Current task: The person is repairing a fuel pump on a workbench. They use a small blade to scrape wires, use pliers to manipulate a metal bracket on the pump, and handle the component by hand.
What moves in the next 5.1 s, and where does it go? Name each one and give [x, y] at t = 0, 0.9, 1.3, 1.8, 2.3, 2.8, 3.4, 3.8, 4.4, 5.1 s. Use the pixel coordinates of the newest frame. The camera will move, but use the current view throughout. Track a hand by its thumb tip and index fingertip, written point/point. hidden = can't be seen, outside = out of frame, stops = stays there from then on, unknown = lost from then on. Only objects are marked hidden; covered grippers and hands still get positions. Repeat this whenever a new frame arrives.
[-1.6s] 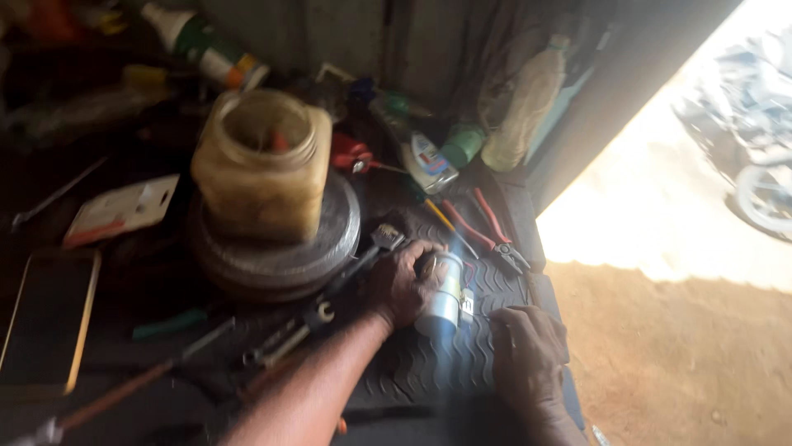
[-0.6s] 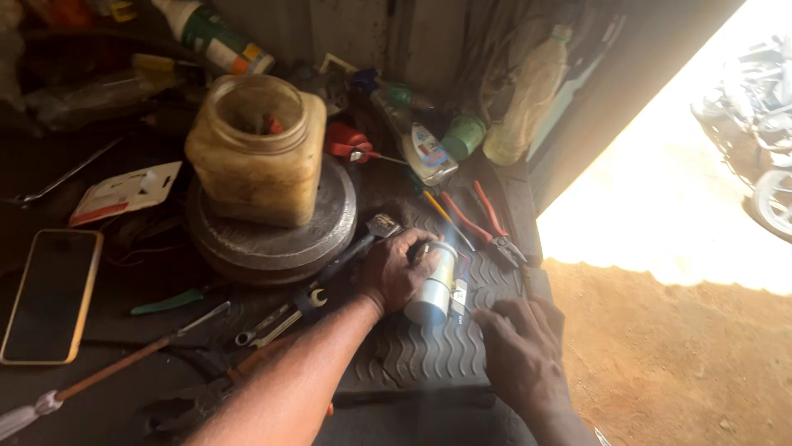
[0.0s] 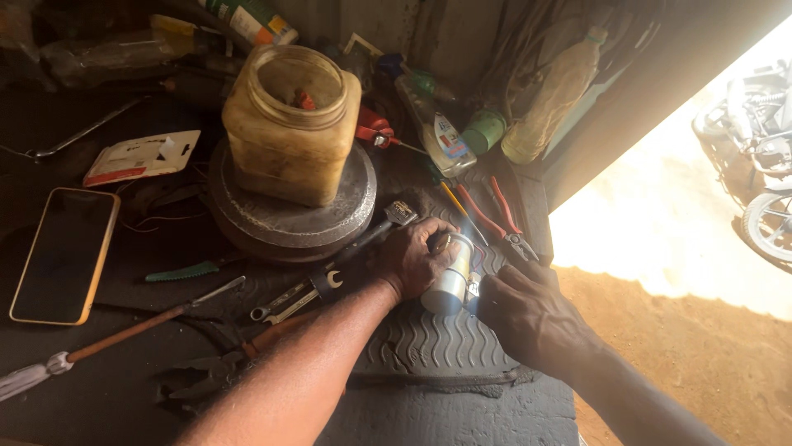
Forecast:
silver cylindrical fuel pump with bracket: [449, 275] [447, 273] [451, 270] [447, 266] [450, 267] [448, 266] [448, 269] [446, 264] [425, 291] [446, 281]
small dark scraping blade: hidden hidden hidden [480, 294] [480, 300] [477, 315] hidden hidden hidden [493, 273]
left hand: [458, 248]/[451, 231] [457, 248]/[451, 231] [459, 247]/[452, 230] [455, 239]/[450, 228] [459, 241]/[454, 226] [455, 238]/[450, 226] [457, 240]/[454, 226] [452, 233]/[448, 225] [431, 235]/[443, 294] [470, 274]/[444, 240]
right hand: [491, 314]/[486, 315] [493, 298]/[486, 305] [491, 295]/[485, 302] [497, 299]/[492, 295] [495, 307]/[491, 303] [491, 311]/[487, 309] [493, 314]/[488, 307] [510, 308]/[507, 301] [514, 292]/[510, 284] [495, 285]/[497, 283]

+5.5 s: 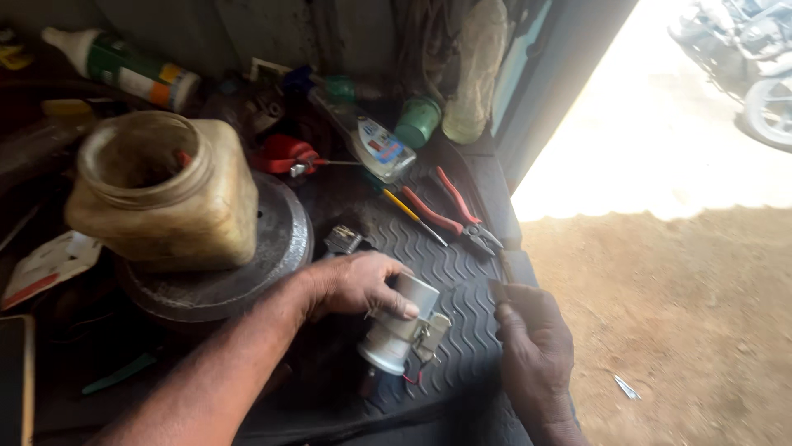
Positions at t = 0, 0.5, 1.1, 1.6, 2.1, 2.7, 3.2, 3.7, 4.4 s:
silver cylindrical fuel pump with bracket: [400, 325] [419, 316] [503, 315] [518, 310] [524, 303] stops
small dark scraping blade: [497, 292] [526, 315] [590, 370] [580, 316] [555, 307] [550, 304] [556, 298] [549, 300] [553, 287]
left hand: [412, 318]/[419, 299] [415, 289]/[404, 289] [494, 279]/[483, 281] [512, 277]/[506, 259] [532, 268]/[512, 254] [527, 267]/[505, 256] [529, 265]/[510, 250] [521, 270]/[504, 259] [524, 268]/[507, 258]
right hand: [505, 308]/[505, 295] [527, 333]/[521, 328] [593, 387]/[595, 376] [590, 334]/[587, 329] [566, 317]/[565, 316] [566, 311]/[566, 313] [564, 316]/[566, 318] [564, 310]/[563, 314] [564, 304]/[562, 309]

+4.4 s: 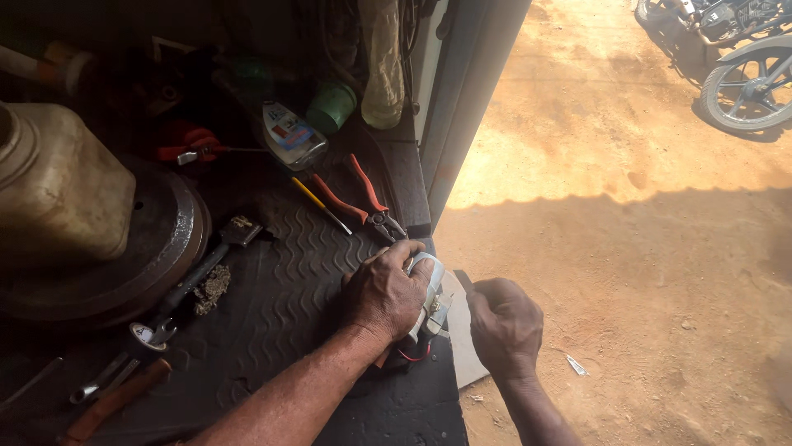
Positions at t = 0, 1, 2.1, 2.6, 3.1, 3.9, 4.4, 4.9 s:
silver cylindrical fuel pump with bracket: [426, 295] [427, 299] [429, 295] [427, 293] [424, 303] [403, 339] stops
small dark scraping blade: [464, 281] [466, 290] [471, 316] [446, 333] [461, 352] [431, 328] stops
left hand: [428, 263]/[418, 252] [430, 263]/[419, 251] [432, 260]/[420, 247] [428, 257]/[418, 247] [428, 266]/[415, 248] [416, 315]/[388, 296] stops
right hand: [473, 300]/[473, 304] [474, 300]/[473, 303] [479, 332]/[483, 324] [455, 354]/[458, 346] [471, 369]/[473, 365] [442, 344]/[446, 342] [449, 330]/[455, 330] [449, 336]/[452, 337]

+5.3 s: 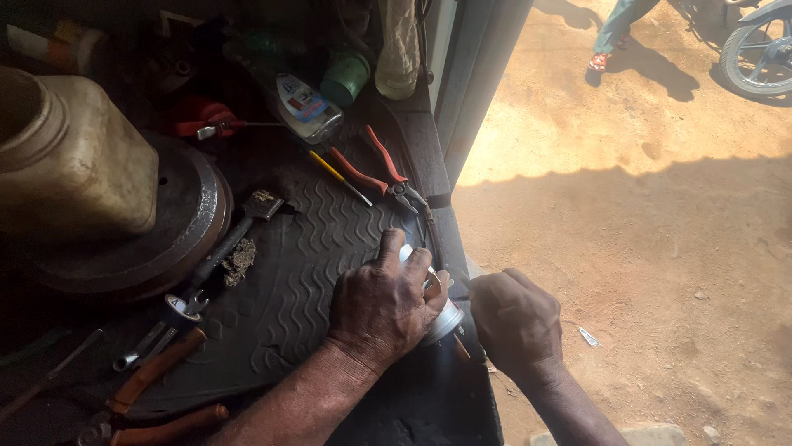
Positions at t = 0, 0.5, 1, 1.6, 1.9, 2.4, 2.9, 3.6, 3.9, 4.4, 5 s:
silver cylindrical fuel pump with bracket: [432, 300] [433, 299] [432, 300] [380, 287] [377, 280] [388, 293] [389, 299] [376, 287] [367, 286] [369, 297] [370, 310]
small dark scraping blade: hidden hidden hidden [454, 281] [427, 265] [455, 248] [455, 260] [455, 275] [461, 289] [473, 319] [471, 314]
left hand: [443, 285]/[415, 266] [443, 287]/[417, 270] [441, 275]/[413, 268] [353, 244]/[365, 251] [355, 245]/[368, 257] [359, 247]/[369, 253] [361, 246]/[371, 253] [369, 283]/[360, 244] [340, 303]/[321, 243] [373, 277]/[364, 276] [394, 329]/[359, 270]
right hand: [473, 294]/[473, 296] [478, 286]/[476, 291] [475, 294]/[476, 293] [466, 296]/[469, 291] [446, 281]/[447, 275] [460, 273]/[457, 268] [449, 292]/[449, 282] [463, 291]/[468, 287] [469, 303]/[476, 295] [483, 338]/[487, 331] [477, 331]/[482, 323]

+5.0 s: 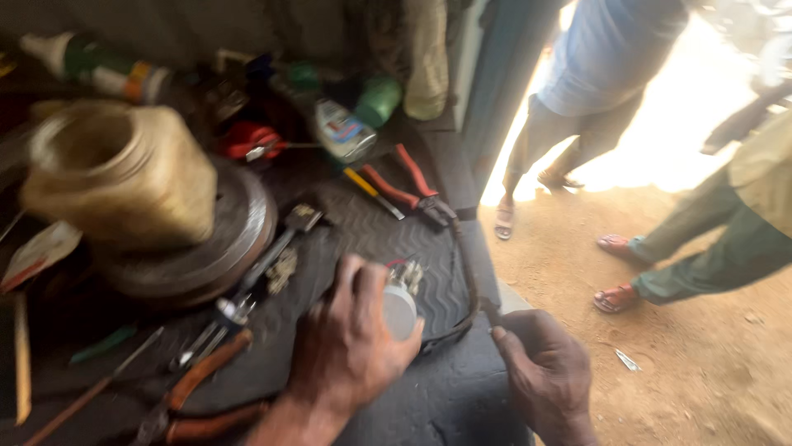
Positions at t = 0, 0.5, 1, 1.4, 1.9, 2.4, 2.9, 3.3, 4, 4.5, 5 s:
silver cylindrical fuel pump with bracket: [396, 306] [388, 335] [389, 333] [392, 331] [391, 333] [379, 319] [386, 306] [398, 303] [408, 304] [354, 271] [345, 267]
small dark scraping blade: [491, 313] [422, 287] [451, 282] [448, 278] [413, 287] [473, 259] [465, 279] [463, 276] [460, 288] [459, 290] [372, 245]
left hand: [418, 323]/[386, 270] [405, 350]/[371, 294] [405, 347]/[372, 293] [403, 350]/[377, 295] [407, 356]/[381, 294] [399, 343]/[371, 293] [404, 339]/[378, 288] [408, 344]/[407, 300] [421, 345]/[431, 310] [344, 306]/[343, 256] [363, 284]/[331, 249]
right hand: [498, 329]/[502, 322] [425, 302]/[434, 290] [439, 288]/[444, 277] [436, 289]/[439, 284] [429, 293]/[431, 280] [475, 272]/[481, 270] [472, 293]/[475, 287] [469, 293]/[470, 280] [464, 296]/[471, 290] [477, 302]/[475, 296] [396, 238]/[391, 233]

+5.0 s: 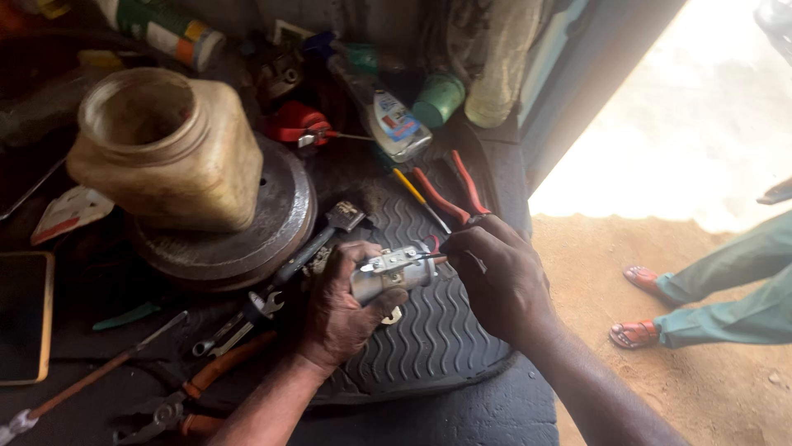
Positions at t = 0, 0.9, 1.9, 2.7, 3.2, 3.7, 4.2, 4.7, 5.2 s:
silver cylindrical fuel pump with bracket: [392, 274] [390, 270] [388, 265] [387, 254] [381, 250] [387, 255] [379, 249] [370, 269] [389, 277]
small dark scraping blade: [428, 256] [425, 251] [447, 311] [439, 286] [435, 290] [438, 293] [434, 291] [431, 289] [478, 280]
left hand: [409, 296]/[380, 252] [400, 288]/[377, 250] [395, 282]/[370, 240] [398, 270]/[372, 234] [395, 269]/[364, 240] [404, 273]/[369, 241] [392, 269]/[361, 228] [383, 289]/[358, 248] [398, 308]/[365, 263]
right hand: [456, 254]/[451, 248] [442, 264]/[439, 257] [462, 315]/[462, 308] [465, 296]/[465, 292] [450, 300]/[460, 295] [456, 297]/[464, 292] [463, 303]/[456, 292] [455, 298]/[453, 294] [494, 302]/[495, 294]

